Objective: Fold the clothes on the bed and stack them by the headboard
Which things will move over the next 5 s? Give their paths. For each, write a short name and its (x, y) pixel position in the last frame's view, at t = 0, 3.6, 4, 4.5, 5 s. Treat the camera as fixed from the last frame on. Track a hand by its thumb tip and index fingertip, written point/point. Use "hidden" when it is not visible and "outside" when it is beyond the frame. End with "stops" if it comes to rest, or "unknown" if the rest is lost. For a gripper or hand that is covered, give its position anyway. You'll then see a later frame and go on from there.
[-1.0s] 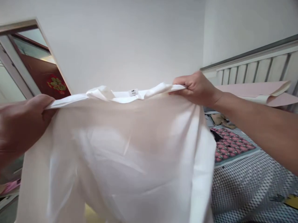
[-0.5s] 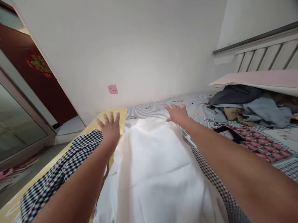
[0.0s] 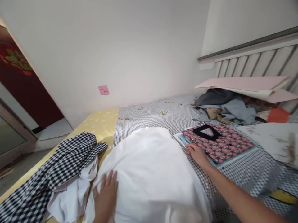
white long-sleeved shirt: (149, 180) (152, 189) (153, 192) (159, 192) (153, 198)
left hand: (115, 182)/(117, 172) outside outside unknown
right hand: (189, 147)/(184, 147) outside (212, 213)/(208, 209) (232, 221)/(230, 215) (176, 181)/(170, 174)

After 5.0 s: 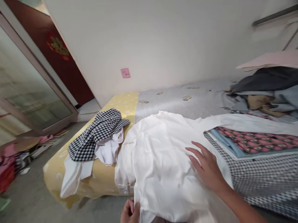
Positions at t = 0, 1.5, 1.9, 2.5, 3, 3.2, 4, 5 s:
white long-sleeved shirt: (168, 164) (171, 164) (171, 165) (172, 168) (170, 156) (170, 156) (167, 147) (175, 144)
left hand: (138, 199)/(131, 214) (113, 169)/(112, 171) unknown
right hand: (192, 155)/(186, 149) (176, 145)/(174, 139) stops

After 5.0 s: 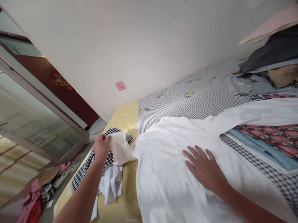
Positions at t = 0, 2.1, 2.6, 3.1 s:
white long-sleeved shirt: (182, 173) hidden (188, 173) hidden
right hand: (189, 160)/(184, 152) (183, 165)/(183, 162) (170, 123)/(172, 122) (217, 195)/(210, 192)

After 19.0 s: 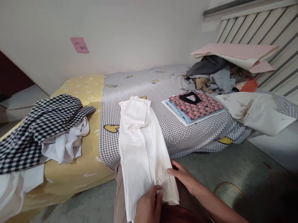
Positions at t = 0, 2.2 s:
right hand: (167, 169)/(166, 167) (150, 136)/(147, 134)

